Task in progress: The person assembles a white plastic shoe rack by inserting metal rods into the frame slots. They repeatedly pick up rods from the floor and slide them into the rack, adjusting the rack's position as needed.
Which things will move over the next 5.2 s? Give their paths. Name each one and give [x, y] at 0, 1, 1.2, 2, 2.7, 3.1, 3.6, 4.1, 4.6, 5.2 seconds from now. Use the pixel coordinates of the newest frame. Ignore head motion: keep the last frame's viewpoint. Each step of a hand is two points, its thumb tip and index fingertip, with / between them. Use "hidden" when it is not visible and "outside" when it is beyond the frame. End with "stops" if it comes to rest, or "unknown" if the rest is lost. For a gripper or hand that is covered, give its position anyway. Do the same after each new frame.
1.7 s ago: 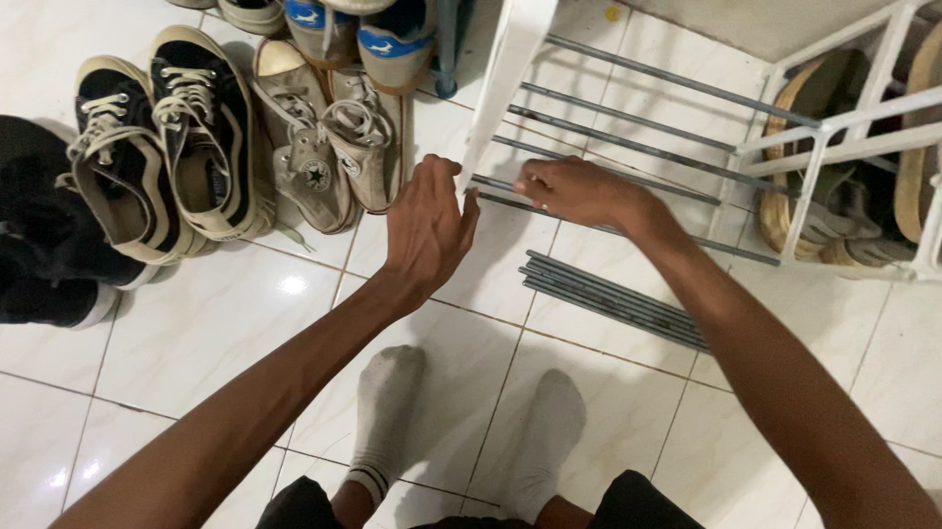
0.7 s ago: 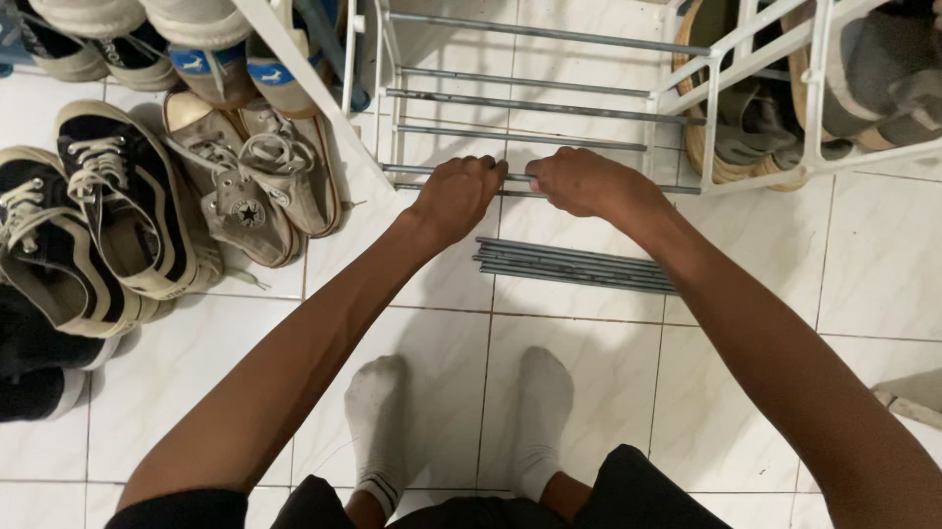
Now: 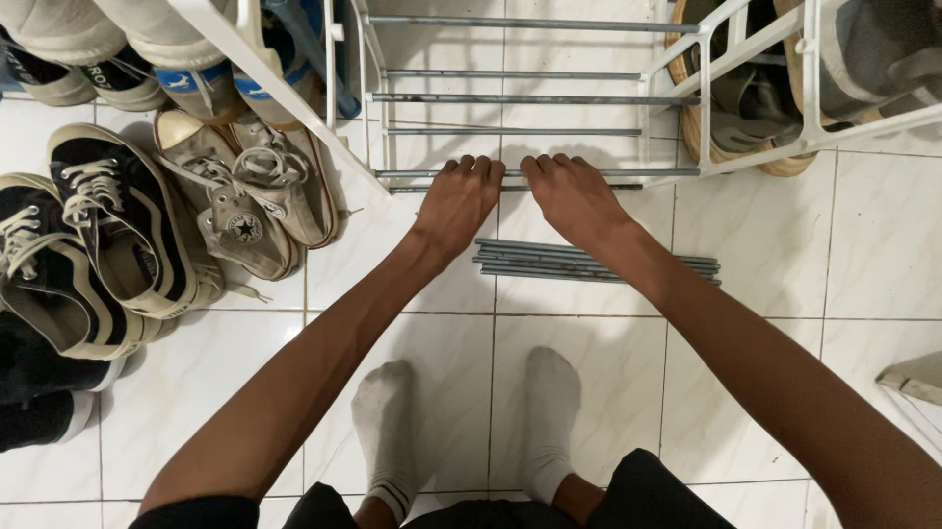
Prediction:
white plastic shoe rack: [530, 88] [524, 86] [526, 78] [531, 78] [522, 75] [532, 82] [513, 86] [522, 81] [514, 80] [510, 79]
left hand: [464, 199]/[482, 180] [469, 193]/[483, 178] [470, 186]/[486, 167] [474, 182]/[490, 168] [467, 191]/[488, 147] [405, 199]/[399, 169] [366, 166]/[356, 143] [368, 166]/[357, 149] [365, 168]/[351, 141] [358, 169]/[348, 140]
right hand: [551, 188]/[538, 175] [538, 183]/[527, 170] [539, 182]/[526, 164] [531, 175]/[529, 163] [513, 173]/[519, 166] [429, 171]/[442, 155] [378, 165]/[382, 156] [381, 168]/[396, 176] [375, 160]/[411, 192] [370, 160]/[393, 177]

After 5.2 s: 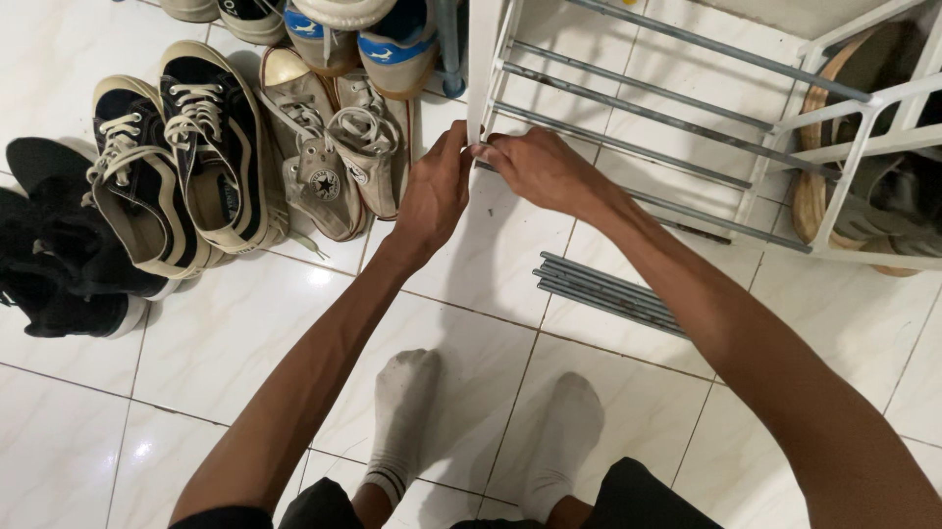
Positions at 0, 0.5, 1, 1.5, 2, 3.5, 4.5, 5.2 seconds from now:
right hand: [480, 148]/[494, 167] [482, 157]/[502, 138] [485, 151]/[506, 181] [488, 157]/[499, 163] [489, 162]/[507, 153] [485, 166]/[498, 164] [489, 156]/[495, 168] [485, 162]/[503, 152]

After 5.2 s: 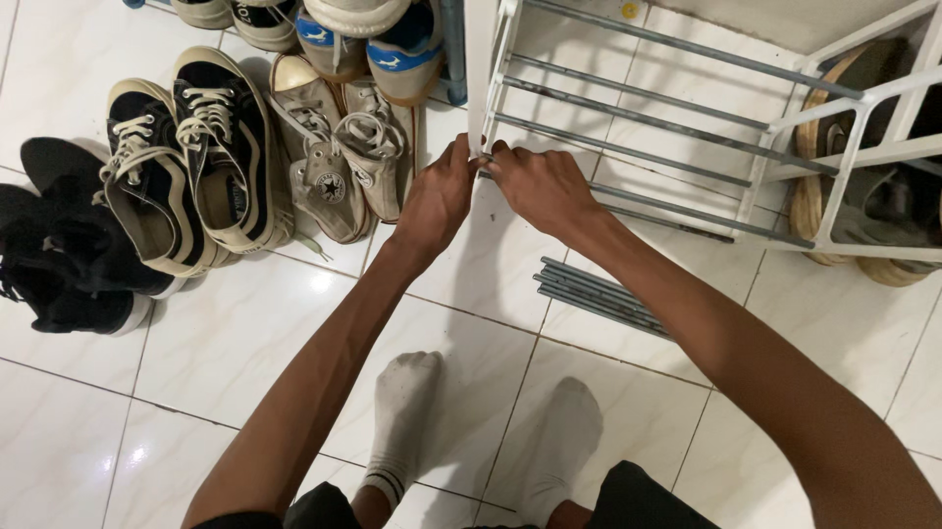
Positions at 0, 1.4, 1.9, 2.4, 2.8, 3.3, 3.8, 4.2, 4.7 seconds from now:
gray metal rod: [645, 201] [651, 189] [637, 201] [658, 203] [641, 205] [649, 210] [654, 214] [645, 216] [649, 223]
left hand: [477, 166]/[470, 147] [470, 161]/[472, 134] [466, 157]/[448, 129] [544, 191]/[553, 180] [553, 198]/[573, 186] [570, 196]/[593, 183] [751, 259]/[776, 246] [804, 273]/[811, 262] [823, 280]/[806, 272]
right hand: [489, 168]/[507, 158] [497, 144]/[513, 162] [486, 182]/[502, 176] [570, 196]/[581, 184] [644, 216]/[659, 219] [695, 245]/[704, 225] [777, 329]/[783, 308] [823, 325]/[829, 320] [832, 283]/[843, 284]

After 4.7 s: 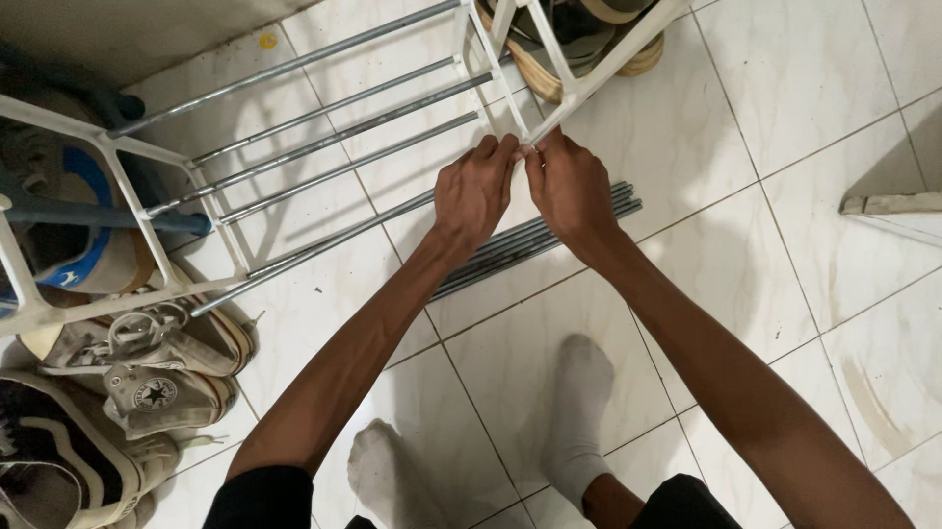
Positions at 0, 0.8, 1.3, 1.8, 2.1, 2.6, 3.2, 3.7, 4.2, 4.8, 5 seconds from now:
left hand: [521, 152]/[510, 153] [509, 155]/[513, 144] [511, 155]/[512, 144] [511, 149]/[506, 151] [516, 163]/[518, 138] [510, 150]/[517, 144] [511, 157]/[516, 141] stops

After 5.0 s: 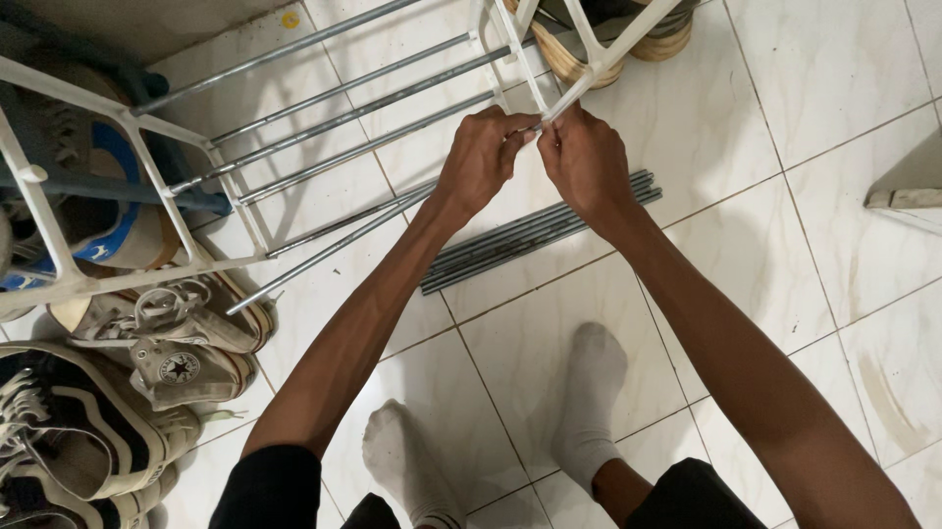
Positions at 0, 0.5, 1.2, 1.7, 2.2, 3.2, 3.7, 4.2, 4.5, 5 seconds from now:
white plastic shoe rack: [343, 110] [346, 111] [345, 109] [346, 106] [352, 110] [308, 103] stops
gray metal rod: [387, 216] [387, 210] [388, 208] [378, 200] [397, 222] [517, 200] [522, 186] [525, 199] [525, 196] [532, 195]
left hand: [526, 136]/[539, 117] [527, 149]/[536, 123] [509, 138]/[540, 115] [522, 135]/[535, 115] [524, 152]/[526, 150] [552, 192]/[553, 182] [528, 191]/[533, 178] [523, 204]/[527, 193] [537, 233]/[535, 191] [538, 238]/[542, 193]
right hand: [546, 127]/[557, 120] [546, 128]/[558, 122] [547, 124]/[560, 119] [547, 124]/[557, 117] [552, 121]/[564, 113] [600, 180]/[592, 156] [599, 178]/[596, 165] [568, 198]/[561, 185] [551, 204]/[550, 187] [556, 209]/[554, 185]

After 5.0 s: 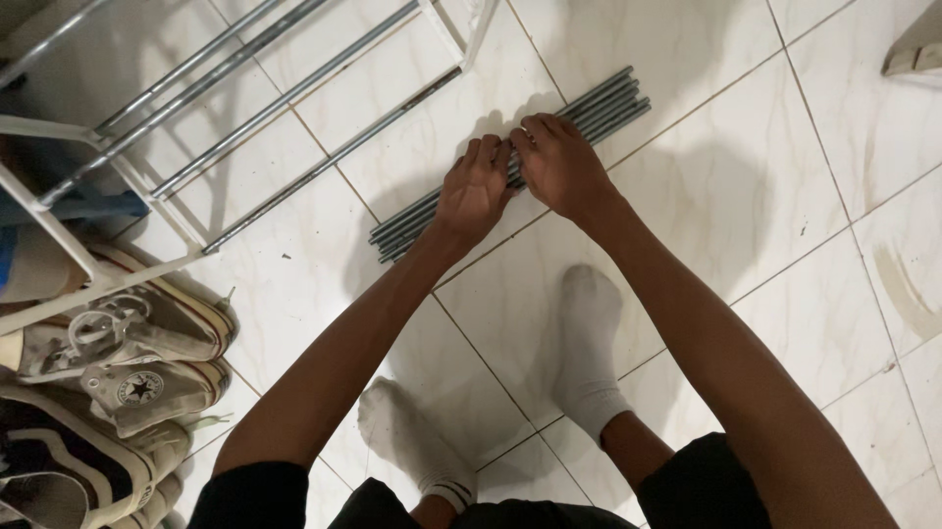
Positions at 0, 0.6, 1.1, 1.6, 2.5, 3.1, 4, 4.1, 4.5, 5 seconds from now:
gray metal rod: [502, 147] [467, 137] [467, 137] [467, 137] [467, 137] [467, 137] [467, 137] [467, 137] [467, 137] hidden
gray metal rod: [199, 87] [199, 87] [199, 87] [167, 133] [255, 108] [233, 121] [255, 108] [248, 110] [242, 112] [254, 113]
left hand: [510, 195]/[506, 145] [367, 145]/[355, 90] [208, 212]/[162, 158] [163, 229]/[96, 195] [201, 267]/[112, 233] [185, 258]/[90, 234] [184, 247]/[101, 224] [170, 233]/[85, 224] [189, 248]/[99, 226] [179, 249]/[90, 222]
right hand: [524, 160]/[518, 133] [393, 146]/[382, 129] [230, 178]/[225, 165] [122, 189]/[86, 167] [139, 218]/[167, 206] [101, 216]/[142, 217] [126, 200]/[172, 205] [116, 208]/[149, 219] [121, 205]/[156, 207] [148, 214]/[151, 189]

